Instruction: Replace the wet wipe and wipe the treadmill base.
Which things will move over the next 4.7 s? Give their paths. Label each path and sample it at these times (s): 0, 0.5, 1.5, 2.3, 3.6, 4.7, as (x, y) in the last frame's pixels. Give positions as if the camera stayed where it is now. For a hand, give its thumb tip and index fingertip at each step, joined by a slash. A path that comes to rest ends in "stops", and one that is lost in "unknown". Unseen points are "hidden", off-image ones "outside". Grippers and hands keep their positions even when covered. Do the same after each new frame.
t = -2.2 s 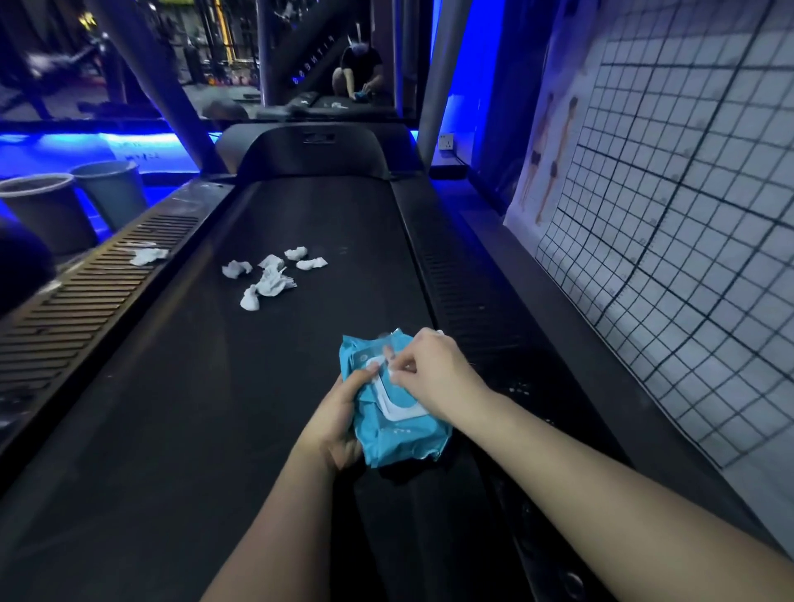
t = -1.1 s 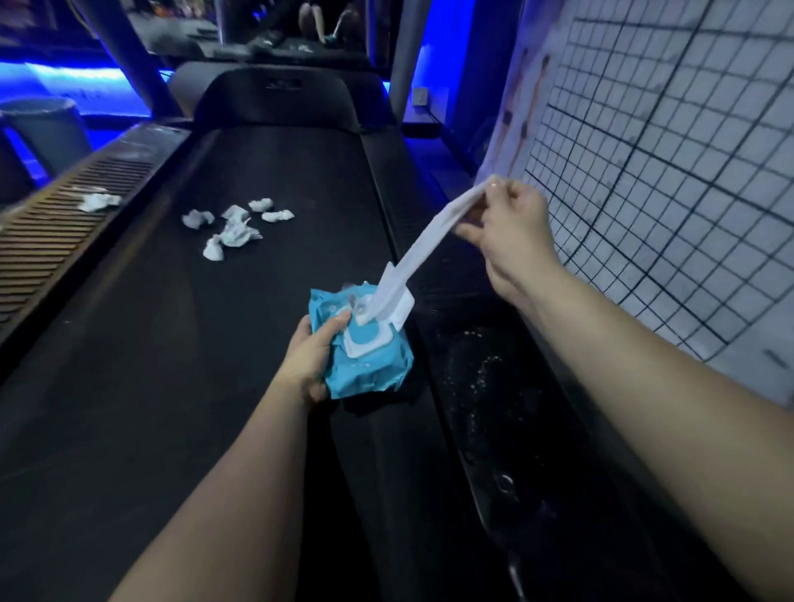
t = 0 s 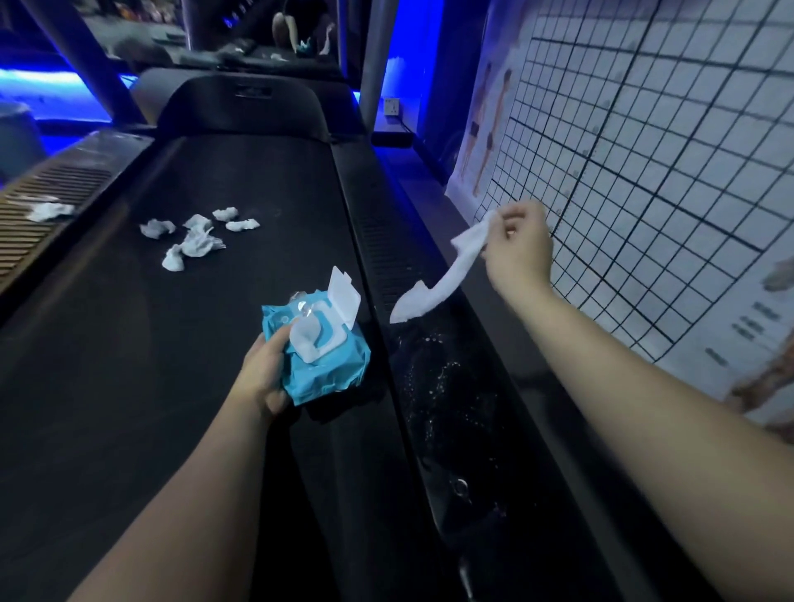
white wet wipe: (449, 276) (433, 303) (419, 358) (409, 370) (548, 426) (558, 413)
right hand: (498, 213)/(501, 213) (506, 281)/(493, 275) (449, 374)/(410, 380) (431, 382)/(404, 360) (558, 397)/(529, 391) (568, 387)/(549, 370)

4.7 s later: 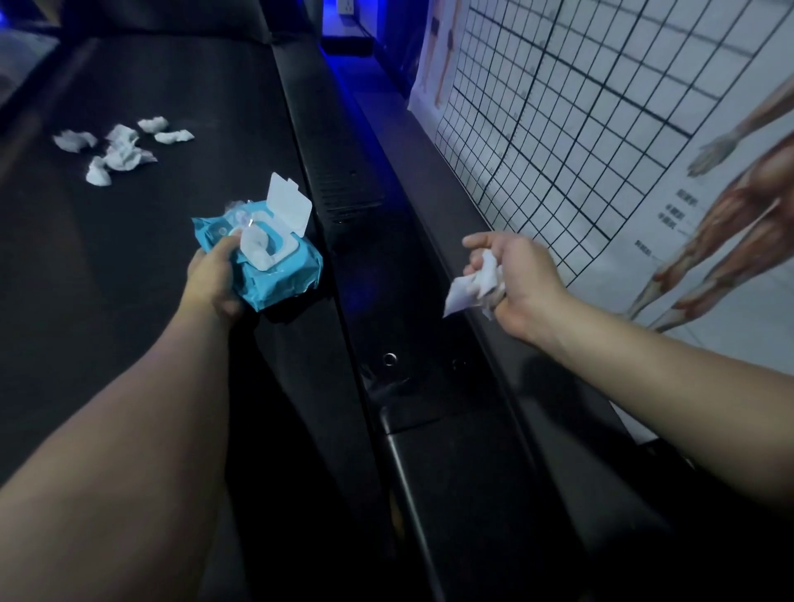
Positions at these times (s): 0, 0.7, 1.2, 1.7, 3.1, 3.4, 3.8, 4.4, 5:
teal wet wipe pack: (266, 256) (269, 256) (260, 258) (110, 274) hidden hidden hidden hidden hidden
white wet wipe: (476, 288) (400, 329) (367, 270) (205, 259) hidden hidden hidden hidden hidden
left hand: (250, 236)/(246, 238) (249, 235)/(245, 236) (242, 239)/(243, 239) (79, 246)/(88, 251) unknown
right hand: (487, 264)/(468, 248) (379, 350)/(369, 333) (350, 255)/(346, 246) (193, 240)/(180, 229) unknown

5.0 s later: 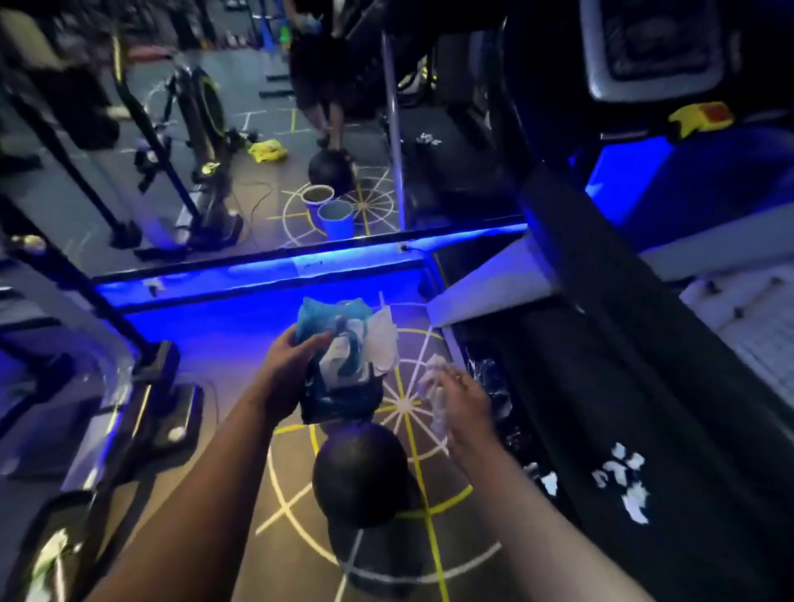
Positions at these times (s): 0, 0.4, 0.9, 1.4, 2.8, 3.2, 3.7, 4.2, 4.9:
teal wet wipe pack: (342, 357) (354, 267) (396, 273) (459, 319) (550, 441) (530, 399) (480, 369) (457, 351) (445, 352)
white wet wipe: (434, 391) (429, 316) (443, 383) (482, 410) hidden hidden (539, 457) (498, 409) (480, 374)
small crumpled white wipe: (550, 483) (550, 483) (550, 483) (550, 483) (550, 483) (556, 479) (596, 488) stops
left hand: (339, 339)/(340, 330) (357, 253)/(364, 251) (415, 264)/(420, 275) (474, 321)/(479, 326) (563, 436)/(568, 437) (542, 394)/(543, 393) (487, 367)/(496, 362) (467, 344)/(469, 342) (452, 344)/(451, 344)
right hand: (435, 368)/(427, 374) (433, 315)/(426, 312) (447, 380)/(442, 376) (481, 409)/(480, 405) (562, 493)/(560, 493) (549, 484)/(544, 480) (550, 447)/(558, 441) (502, 402)/(502, 401) (484, 371)/(482, 371)

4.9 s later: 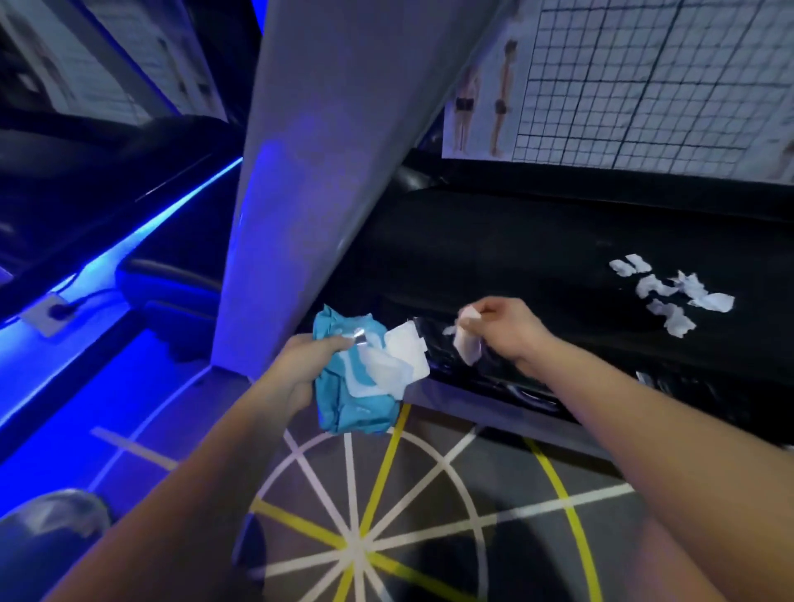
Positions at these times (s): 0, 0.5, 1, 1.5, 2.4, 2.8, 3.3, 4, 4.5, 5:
teal wet wipe pack: (359, 375) (379, 374) (358, 373) (337, 380) (336, 370) (347, 377) (347, 380) (362, 387) (364, 396) (365, 387)
white wet wipe: (466, 336) (476, 325) (477, 305) (431, 300) (431, 325) (438, 301) (423, 315) (499, 314) (455, 321) (417, 304)
left hand: (355, 346)/(355, 347) (372, 346)/(377, 357) (345, 349)/(349, 355) (330, 350)/(323, 356) (329, 339)/(328, 337) (345, 350)/(338, 353) (339, 347)/(336, 347) (351, 358)/(367, 365) (341, 373)/(348, 382) (341, 366)/(347, 371)
right hand: (465, 324)/(465, 327) (472, 312)/(477, 302) (480, 297)/(472, 303) (441, 302)/(428, 308) (432, 327)/(429, 328) (445, 296)/(438, 298) (441, 327)/(423, 323) (501, 306)/(492, 311) (470, 318)/(456, 321) (412, 306)/(412, 299)

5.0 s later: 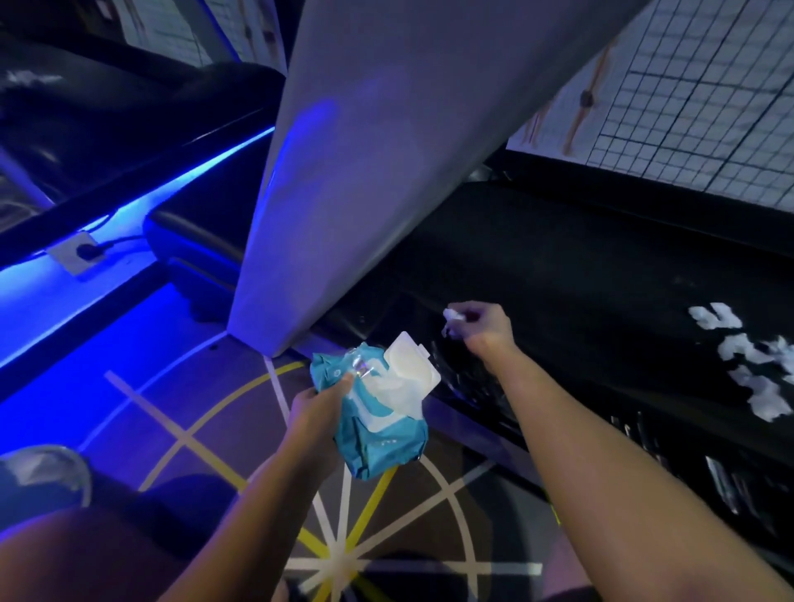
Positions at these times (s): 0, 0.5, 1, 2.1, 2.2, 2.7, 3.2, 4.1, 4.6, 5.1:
teal wet wipe pack: (376, 410) (364, 409) (375, 415) (364, 413) (368, 408) (336, 412) (328, 410) (321, 423) (338, 422) (380, 430)
white wet wipe: (452, 320) (447, 325) (484, 367) (469, 394) (472, 392) (432, 328) (432, 363) (431, 333) (435, 370) (511, 419)
left hand: (354, 381)/(359, 386) (344, 379)/(345, 386) (357, 385)/(359, 392) (349, 381)/(347, 389) (355, 373)/(354, 382) (315, 381)/(310, 390) (308, 381)/(301, 392) (296, 392)/(291, 401) (317, 393)/(312, 399) (360, 399)/(360, 404)
right hand: (446, 321)/(447, 313) (455, 325)/(444, 323) (491, 365)/(478, 366) (491, 390)/(472, 399) (486, 387)/(473, 396) (427, 329)/(433, 333) (443, 362)/(433, 367) (434, 334)/(429, 334) (447, 366)/(439, 374) (519, 408)/(516, 414)

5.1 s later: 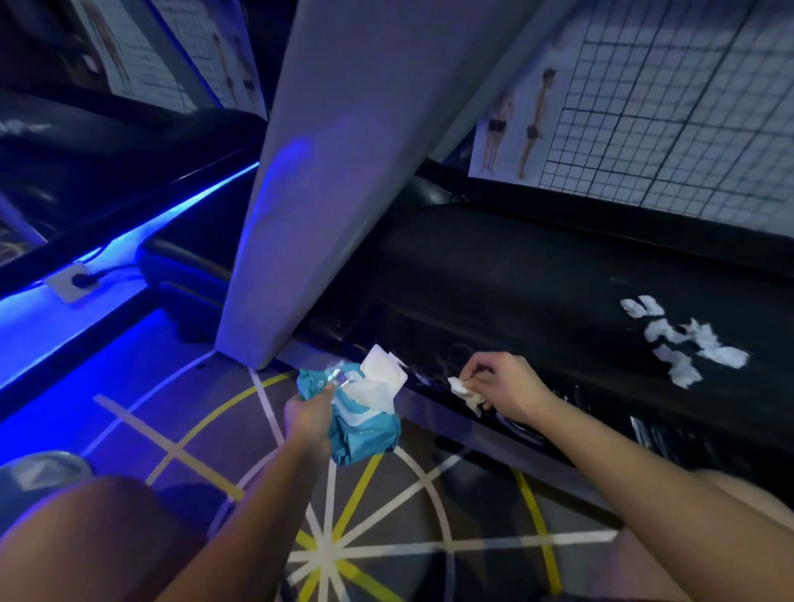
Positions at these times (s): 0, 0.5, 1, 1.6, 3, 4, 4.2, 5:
teal wet wipe pack: (356, 411) (318, 440) (312, 434) (318, 426) (313, 426) (328, 419) (320, 422) (316, 423)
white wet wipe: (465, 392) (403, 351) (380, 357) (389, 357) (373, 341) (424, 378) (404, 364) (400, 387)
left hand: (338, 384)/(338, 390) (294, 411)/(289, 416) (287, 408)/(286, 411) (294, 398)/(291, 403) (286, 401)/(282, 406) (304, 389)/(297, 398) (293, 394)/(286, 401) (290, 397)/(282, 404)
right hand: (471, 383)/(469, 387) (407, 366)/(403, 363) (392, 362)/(386, 363) (397, 357)/(398, 367) (381, 342)/(375, 341) (433, 375)/(427, 373) (411, 362)/(410, 367) (416, 402)/(418, 396)

